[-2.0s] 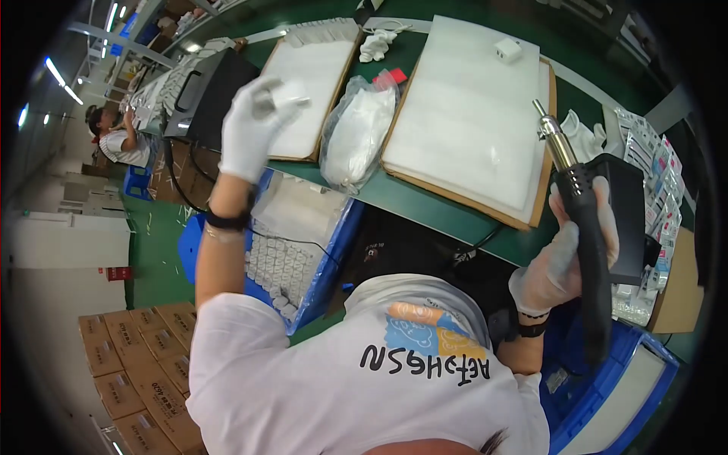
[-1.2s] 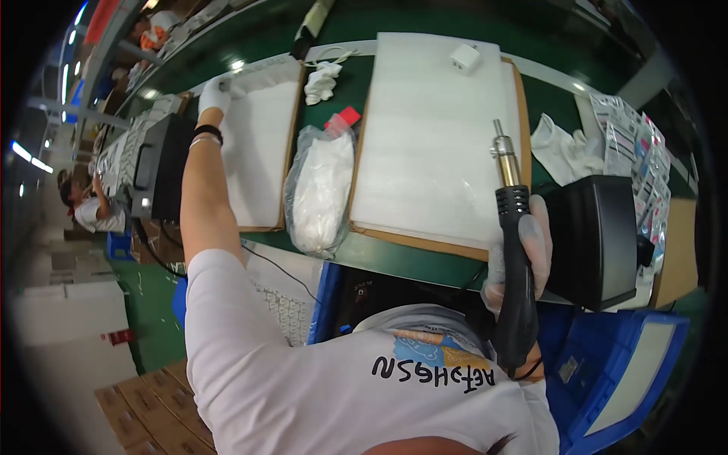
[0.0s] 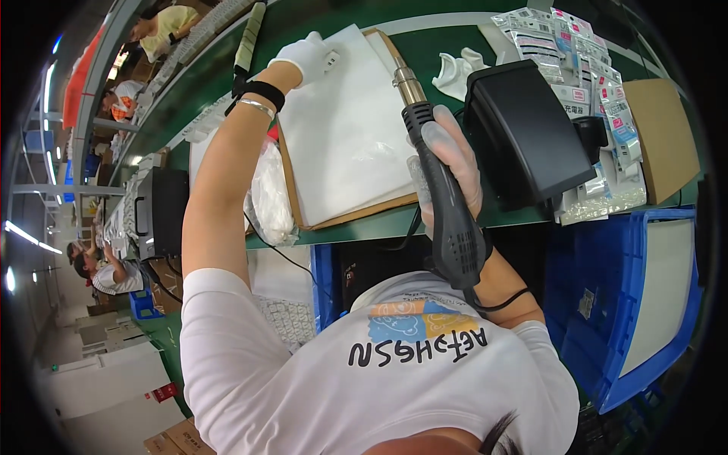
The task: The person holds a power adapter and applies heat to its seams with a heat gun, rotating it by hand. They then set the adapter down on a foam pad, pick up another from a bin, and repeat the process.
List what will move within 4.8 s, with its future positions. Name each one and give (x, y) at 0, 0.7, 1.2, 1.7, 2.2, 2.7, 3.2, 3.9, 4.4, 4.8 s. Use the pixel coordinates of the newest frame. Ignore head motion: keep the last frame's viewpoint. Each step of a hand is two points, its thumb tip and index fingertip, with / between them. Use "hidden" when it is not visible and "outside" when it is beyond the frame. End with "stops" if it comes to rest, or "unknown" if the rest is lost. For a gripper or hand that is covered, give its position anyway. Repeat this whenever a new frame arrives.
black heat gun with metal nozzle: (435, 168) (503, 201) (510, 249) (488, 232) (481, 243) (478, 241) (481, 243) (481, 238) (482, 244) (482, 229)
white USB power adapter: (329, 59) (320, 205) (357, 230) (363, 232) stops
left hand: (318, 67)/(328, 49) (347, 217)/(325, 175) (375, 244)/(354, 203) (379, 248)/(357, 207) (379, 247)/(357, 208) (379, 249)/(355, 207) (379, 248)/(355, 207) (378, 247)/(354, 206) (378, 248)/(356, 208) (380, 250)/(359, 211)
right hand: (419, 195)/(433, 138) (511, 230)/(537, 163) (518, 273)/(562, 187) (502, 258)/(542, 180) (492, 264)/(537, 185) (488, 265)/(534, 179) (491, 265)/(539, 175) (490, 262)/(533, 176) (492, 264)/(535, 180) (488, 254)/(535, 171)

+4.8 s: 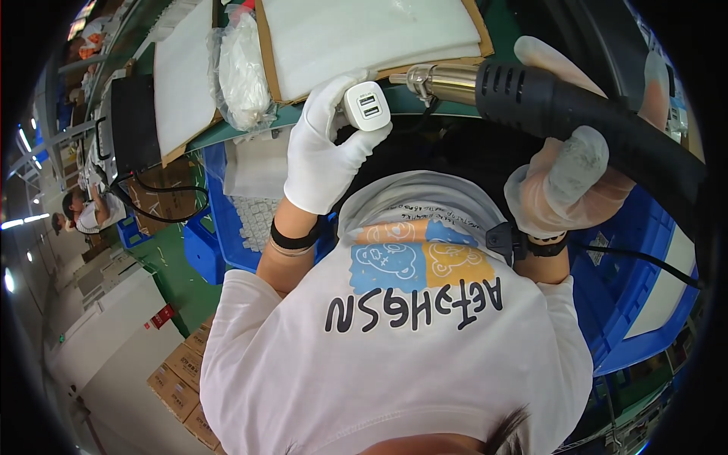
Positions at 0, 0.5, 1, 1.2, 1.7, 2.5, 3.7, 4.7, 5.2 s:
black heat gun with metal nozzle: (571, 111) (555, 97) (573, 148) (560, 146) (549, 155) (561, 80) (535, 20) (477, 8) (476, 7)
white USB power adapter: (366, 106) (373, 103) (358, 92) (358, 93) (357, 92) (355, 95) (259, 84) (158, 43) (157, 43)
left hand: (385, 131)/(359, 77) (387, 129)/(365, 77) (387, 118)/(351, 66) (385, 118)/(348, 67) (386, 118)/(344, 65) (383, 114)/(347, 68) (287, 98)/(237, 65) (160, 47)/(154, 43) (162, 41)/(153, 41)
right hand: (584, 153)/(645, 68) (575, 154)/(639, 50) (602, 203)/(658, 96) (595, 214)/(646, 94) (580, 207)/(623, 75) (599, 125)/(637, 48) (540, 26)/outside (472, 53)/outside (464, 33)/outside

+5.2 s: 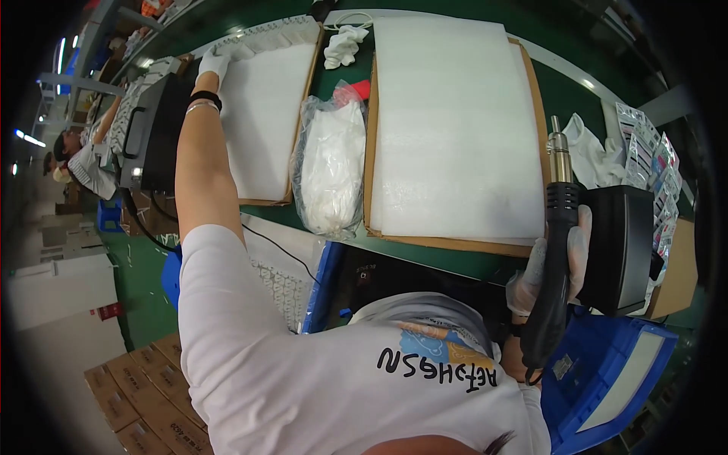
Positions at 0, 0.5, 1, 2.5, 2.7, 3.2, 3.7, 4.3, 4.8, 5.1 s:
black heat gun with metal nozzle: (560, 233) (561, 241) (571, 251) (567, 240) (558, 248) (567, 251) (563, 239) (548, 223) (635, 365) (606, 451)
white USB power adapter: hidden hidden hidden hidden (245, 255) (465, 168) (428, 185) (401, 149) (373, 360) (655, 348)
white USB power adapter: hidden hidden hidden hidden hidden hidden hidden hidden (583, 394) (582, 368)
white foam sheet: (455, 131) (455, 131) (455, 131) (455, 131) (455, 131) (455, 131) (455, 131) (477, 134) (659, 215) hidden
left hand: (229, 53)/(220, 45) (213, 59)/(207, 52) unknown
right hand: (542, 247)/(581, 233) (550, 242)/(582, 239) (563, 244)/(594, 225) (557, 219)/(587, 218) (551, 229)/(583, 225) (551, 221)/(586, 219) (548, 232)/(580, 223) (527, 222)/(549, 203) (616, 357)/(645, 367) (616, 442)/outside

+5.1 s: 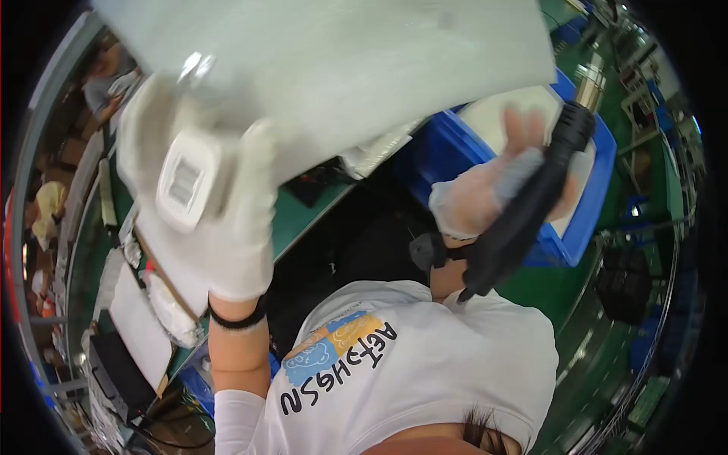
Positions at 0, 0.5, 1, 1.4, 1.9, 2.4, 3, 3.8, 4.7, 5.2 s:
black heat gun with metal nozzle: (546, 182) (626, 268) (591, 203) (478, 160) (282, 247) (182, 341) (167, 313) (158, 306) (246, 222) (218, 272)
white USB power adapter: (191, 176) (528, 124) (359, 256) (180, 237) (179, 253) stops
white USB power adapter: (132, 284) (245, 245) (347, 215) (259, 231) (185, 246) (194, 243) stops
white USB power adapter: (218, 357) (218, 357) (218, 357) (218, 357) (218, 357) (223, 355) hidden hidden (172, 297) (172, 297)
white USB power adapter: (201, 366) (201, 366) (201, 366) (201, 366) (201, 366) (201, 366) hidden hidden (151, 341) (183, 315)
white foam sheet: (341, 63) (573, 126) (543, 199) stops
left hand: (261, 128)/(162, 92) (543, 149)/(537, 109) (371, 261)/(343, 203) (191, 241)/(161, 226) (184, 268)/(146, 263) (226, 365)/(214, 361) (207, 362)/(206, 364) (201, 386)/(202, 384) (174, 314)/(165, 307) (170, 299)/(206, 281)
right hand: (534, 160)/(583, 164) (634, 252)/(656, 271) (603, 175)/(623, 176) (462, 135)/(501, 112) (267, 236)/(247, 205) (168, 312)/(123, 315) (167, 314)/(117, 280) (154, 297)/(124, 264) (265, 273)/(248, 178) (192, 286)/(198, 220)

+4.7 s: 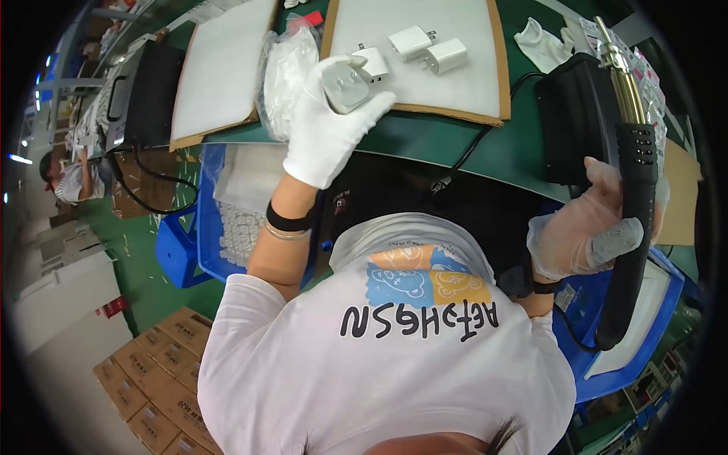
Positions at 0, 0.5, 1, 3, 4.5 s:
black heat gun with metal nozzle: (637, 188) (576, 158) (567, 171) (553, 192) (553, 182)
white USB power adapter: (345, 86) (448, 109) (459, 150) (389, 142) (385, 145)
left hand: (378, 86)/(363, 69) (409, 74)/(457, 101) (464, 186)/(460, 136) (413, 168)/(392, 120) (408, 172)/(394, 122)
right hand: (640, 239)/(649, 170) (567, 144)/(585, 106) (550, 144)/(559, 90) (595, 232)/(588, 144) (590, 225)/(586, 141)

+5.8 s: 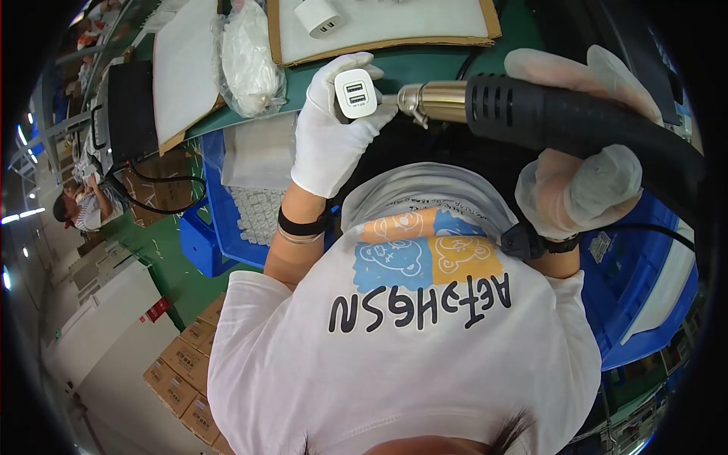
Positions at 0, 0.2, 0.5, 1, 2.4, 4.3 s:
left hand: (392, 116)/(364, 57) (389, 113)/(361, 54) (387, 112)/(357, 54) (400, 115)/(359, 66) (402, 117)/(368, 76) (391, 107)/(376, 62)
right hand: (626, 180)/(597, 46) (625, 198)/(588, 57) (628, 175)/(600, 48) (634, 167)/(604, 50) (633, 179)/(603, 48) (620, 194)/(605, 65)

